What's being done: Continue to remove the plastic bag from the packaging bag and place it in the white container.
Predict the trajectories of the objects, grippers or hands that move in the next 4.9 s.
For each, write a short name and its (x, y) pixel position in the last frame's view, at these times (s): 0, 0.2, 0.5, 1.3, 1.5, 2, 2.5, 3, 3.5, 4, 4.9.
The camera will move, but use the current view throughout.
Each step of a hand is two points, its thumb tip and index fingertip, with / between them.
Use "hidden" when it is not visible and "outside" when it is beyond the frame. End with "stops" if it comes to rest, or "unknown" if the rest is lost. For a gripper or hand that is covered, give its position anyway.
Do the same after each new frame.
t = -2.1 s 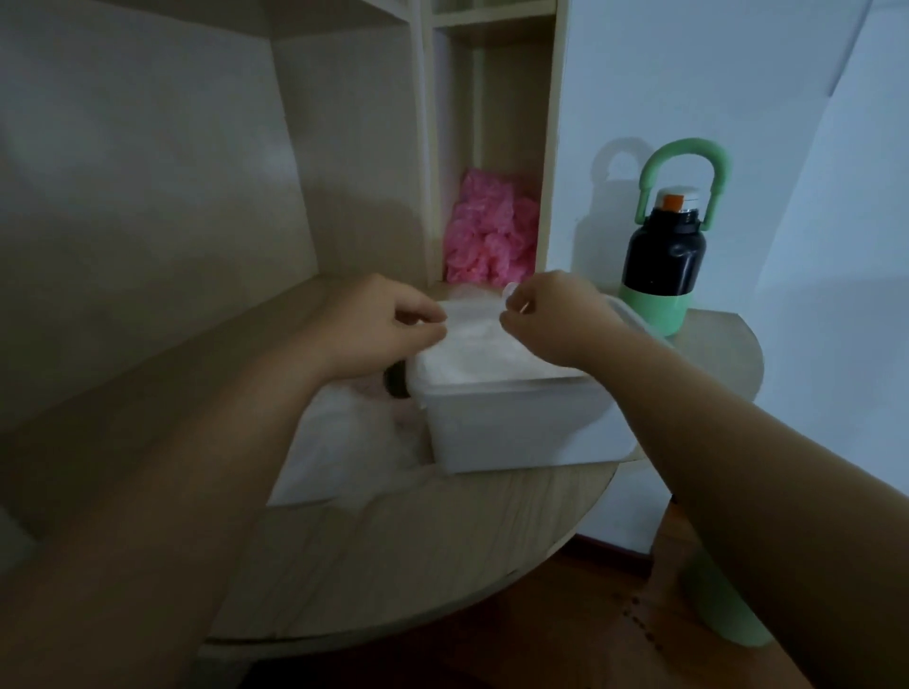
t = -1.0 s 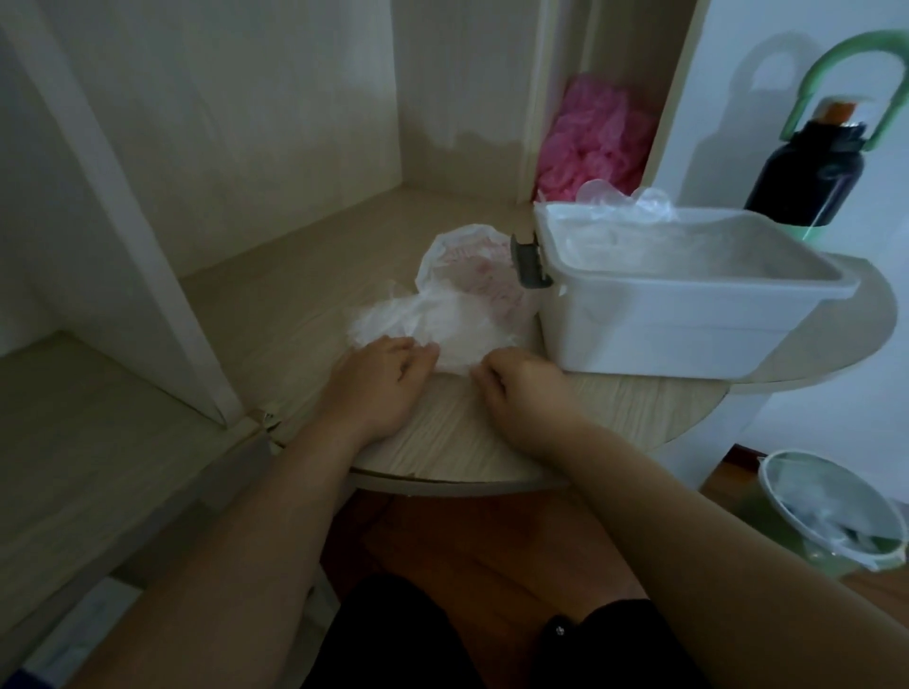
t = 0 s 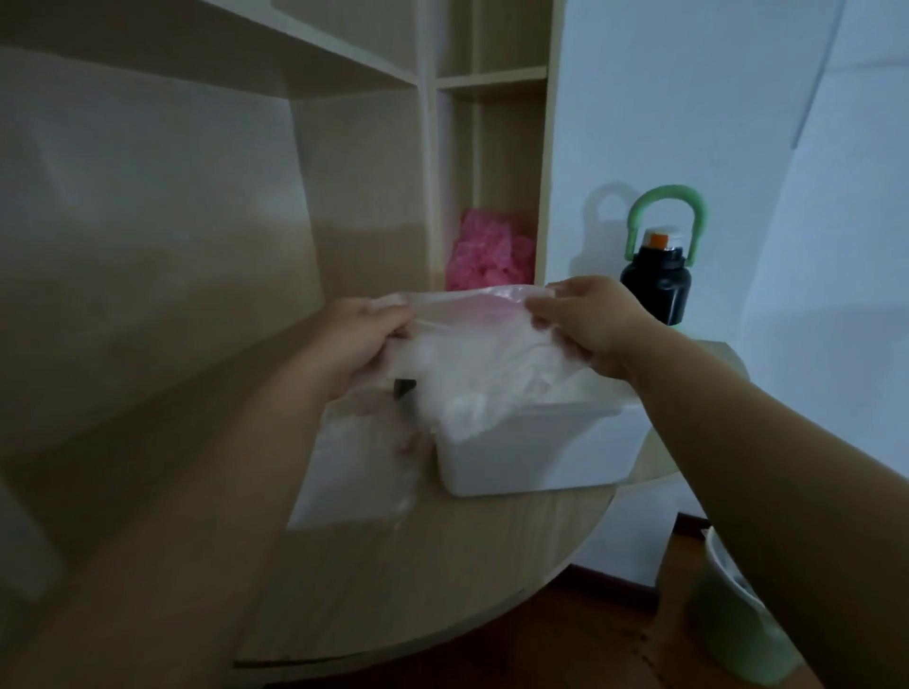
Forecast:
clear plastic glove: (476, 355) (509, 361) (536, 367) (524, 373) (478, 381) stops
clear plastic glove: hidden hidden hidden hidden hidden (318, 471) (327, 467) (325, 465) (310, 472) (311, 469) (294, 482)
left hand: (414, 310)/(413, 326) (449, 317)/(425, 293) (507, 379)/(507, 359) (501, 379)/(499, 368) (442, 337)/(449, 326) (303, 492)/(302, 463) (307, 489)/(302, 464) (298, 490)/(302, 488) (303, 489)/(238, 416) (270, 477)/(259, 447) (315, 506)/(324, 502)
right hand: (529, 306)/(534, 313) (572, 327)/(584, 334) (573, 314)/(595, 278) (544, 361)/(551, 352) (491, 325)/(493, 325) (333, 462)/(338, 429) (354, 490)/(367, 484) (339, 491)/(376, 421) (341, 497)/(358, 443) (349, 482)/(392, 415) (349, 498)/(353, 427)

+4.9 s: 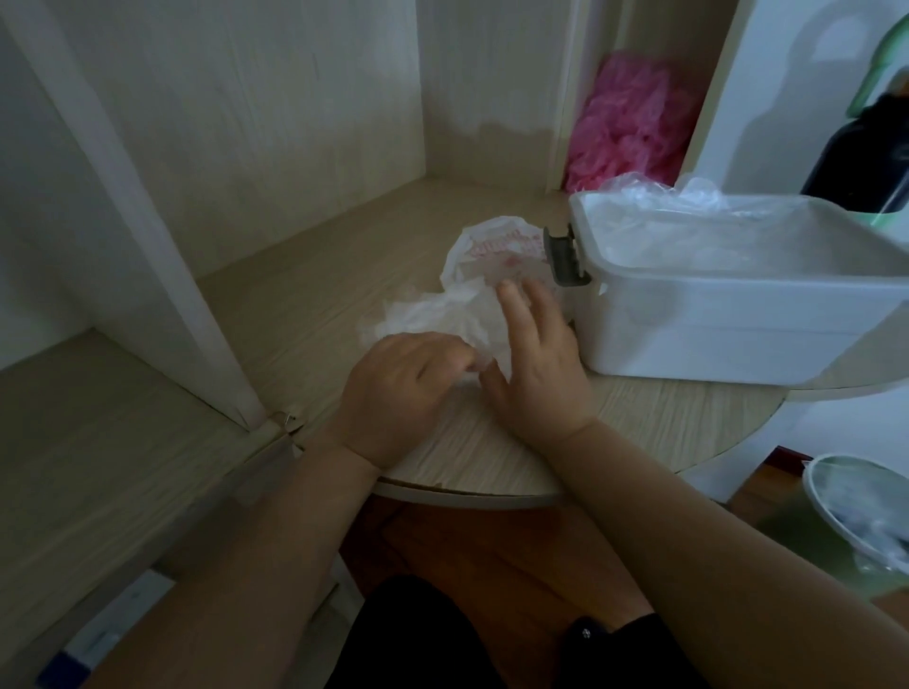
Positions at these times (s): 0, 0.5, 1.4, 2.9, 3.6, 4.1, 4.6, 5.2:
clear plastic glove: (447, 324) (462, 331) (686, 216) (686, 238) stops
clear plastic glove: hidden hidden hidden hidden (476, 346) (482, 342) (502, 342) (491, 344)
left hand: (468, 351)/(473, 351) (468, 358)/(450, 336) (547, 111)/(510, 101) (611, 215)/(611, 185) (466, 364)/(451, 335) (456, 366)/(453, 366) (493, 348)/(485, 320) (479, 383)/(472, 371)
right hand: (485, 356)/(502, 280) (481, 342)/(490, 343) (773, 166)/(794, 181) (686, 183)/(687, 163) (502, 359)/(511, 325) (504, 366)/(508, 351) (487, 372)/(563, 274) (510, 372)/(532, 369)

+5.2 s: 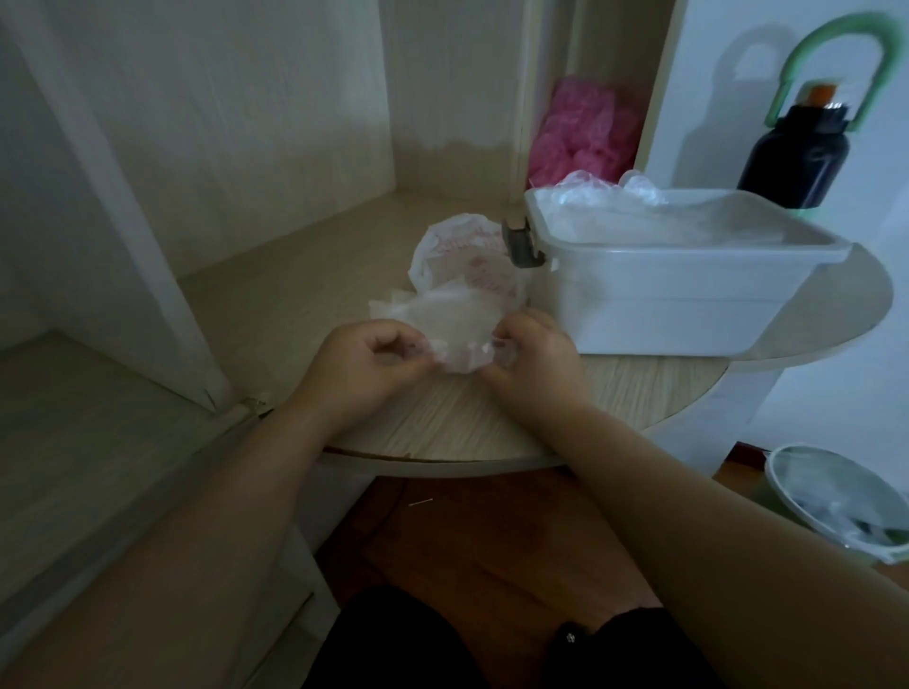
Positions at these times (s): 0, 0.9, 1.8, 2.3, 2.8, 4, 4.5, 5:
clear plastic glove: (454, 324) (627, 176) (735, 183) (670, 214) (626, 175) stops
clear plastic glove: hidden hidden hidden hidden (449, 332) (433, 330) (417, 307) (421, 248)
left hand: (444, 359)/(437, 348) (570, 126)/(570, 114) (658, 248)/(644, 238) (603, 281)/(589, 289) (508, 192)/(516, 188) (403, 328)/(401, 334) (422, 333)/(339, 251) (408, 228)/(397, 187)
right hand: (474, 353)/(495, 349) (625, 114)/(642, 133) (703, 159)/(708, 158) (669, 274)/(662, 257) (578, 158)/(566, 148) (452, 345)/(471, 290) (475, 329)/(486, 341) (420, 196)/(466, 106)

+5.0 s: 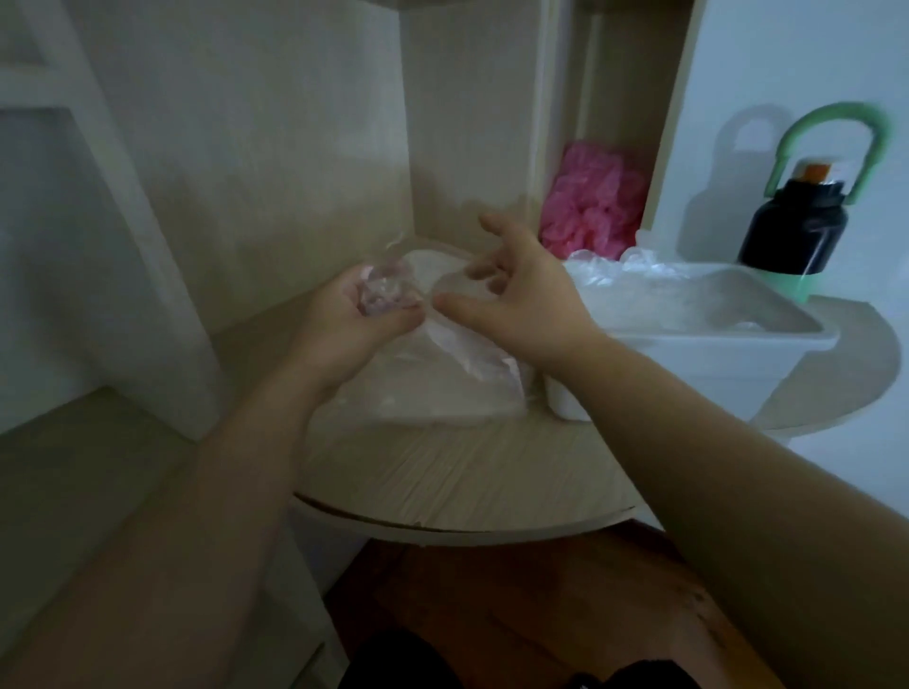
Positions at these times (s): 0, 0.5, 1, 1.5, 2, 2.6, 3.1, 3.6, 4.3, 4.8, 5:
clear plastic glove: (433, 334) (583, 235) (670, 284) (640, 309) (637, 297) stops
clear plastic glove: hidden hidden hidden hidden hidden (441, 404) (445, 403) (446, 399) (446, 397) (444, 396) (442, 384)
left hand: (422, 313)/(413, 279) (462, 188)/(422, 168) (631, 297)/(631, 281) (599, 352)/(600, 324) (611, 302)/(619, 295) (422, 391)/(423, 374) (419, 412)/(425, 409) (419, 406)/(414, 396) (417, 402)/(410, 359) (419, 380)/(418, 373) (415, 352)/(416, 351)
right hand: (433, 296)/(475, 212) (640, 226)/(644, 233) (736, 253)/(757, 223) (662, 355)/(651, 317) (660, 292)/(660, 273) (459, 384)/(461, 353) (469, 413)/(477, 381) (466, 407)/(482, 424) (489, 395)/(492, 390) (493, 385)/(491, 385) (485, 375)/(506, 336)

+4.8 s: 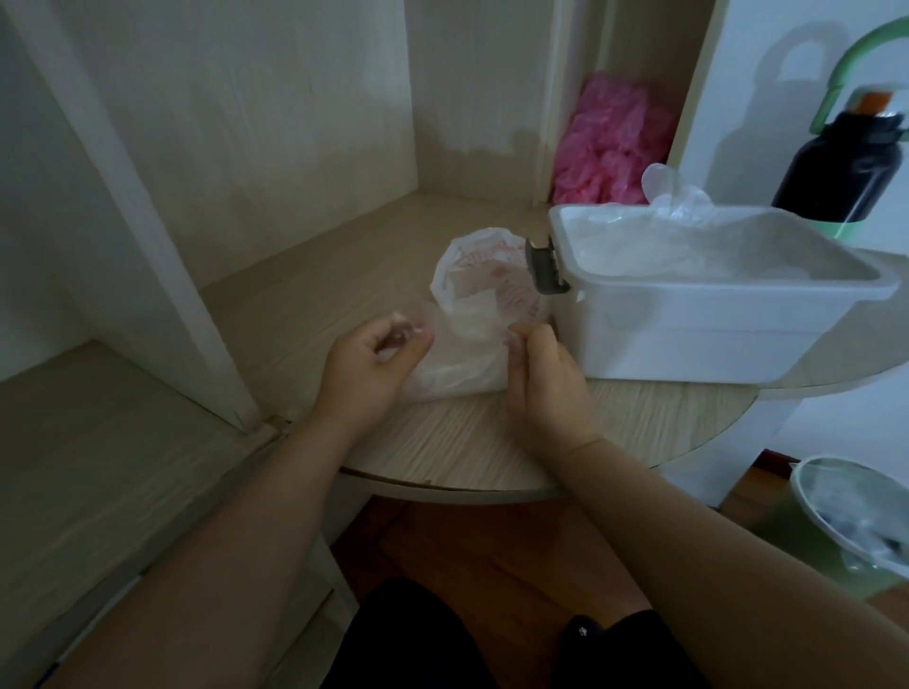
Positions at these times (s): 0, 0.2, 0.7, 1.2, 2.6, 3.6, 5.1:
clear plastic glove: (457, 348) (456, 334) (489, 237) (693, 214) (673, 218) stops
clear plastic glove: hidden hidden hidden hidden (476, 350) (456, 350) (466, 281)
left hand: (428, 332)/(427, 325) (425, 301)/(426, 299) (439, 216)/(424, 223) (641, 131)/(637, 110) (544, 221)/(538, 232) (427, 365)/(424, 370) (441, 248)/(426, 258)
right hand: (510, 337)/(506, 337) (501, 326)/(524, 284) (548, 126)/(549, 173) (746, 221)/(755, 215) (623, 178)/(601, 166) (476, 360)/(499, 309) (485, 245)/(545, 163)

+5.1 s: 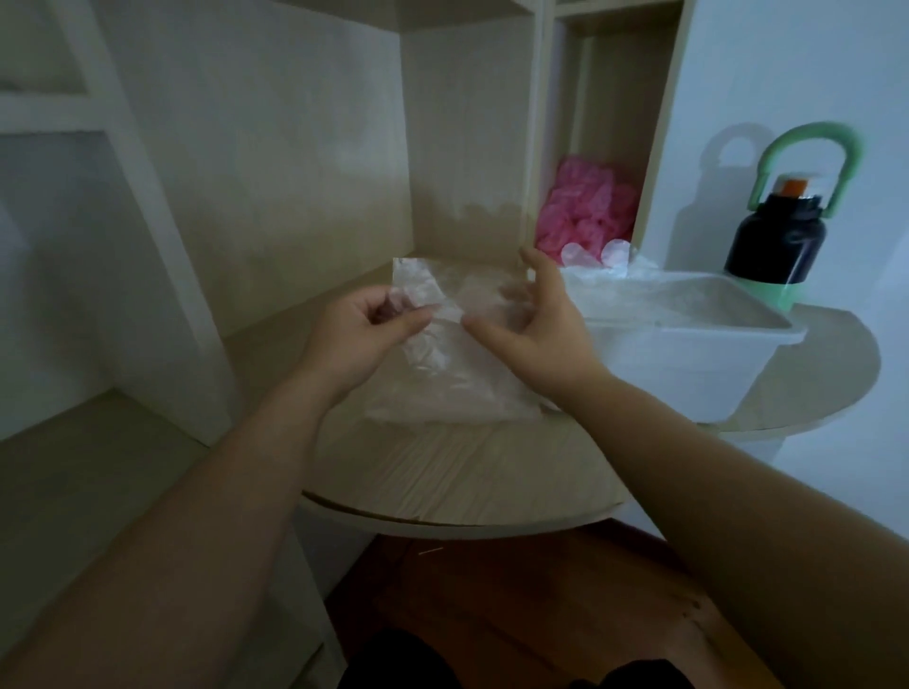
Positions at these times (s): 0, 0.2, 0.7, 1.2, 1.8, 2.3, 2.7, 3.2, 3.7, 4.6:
clear plastic glove: (447, 341) (469, 352) (595, 233) (649, 291) (632, 319) (602, 300) stops
clear plastic glove: hidden hidden (467, 424) (467, 424) (467, 424) (467, 424) (467, 424) (453, 417) (457, 412) (476, 365)
left hand: (430, 312)/(417, 320) (441, 291)/(435, 281) (540, 198)/(533, 189) (603, 327)/(599, 306) (585, 354)/(575, 360) (537, 256)/(543, 252) (444, 401)/(434, 381) (425, 424)/(425, 418) (433, 406)/(431, 395) (445, 301)/(428, 322)
right hand: (464, 311)/(513, 245) (450, 280)/(483, 223) (643, 245)/(652, 234) (675, 264)/(690, 225) (649, 353)/(645, 348) (602, 243)/(593, 243) (478, 383)/(476, 367) (477, 409)/(481, 385) (486, 398)/(494, 391) (432, 349)/(455, 277)

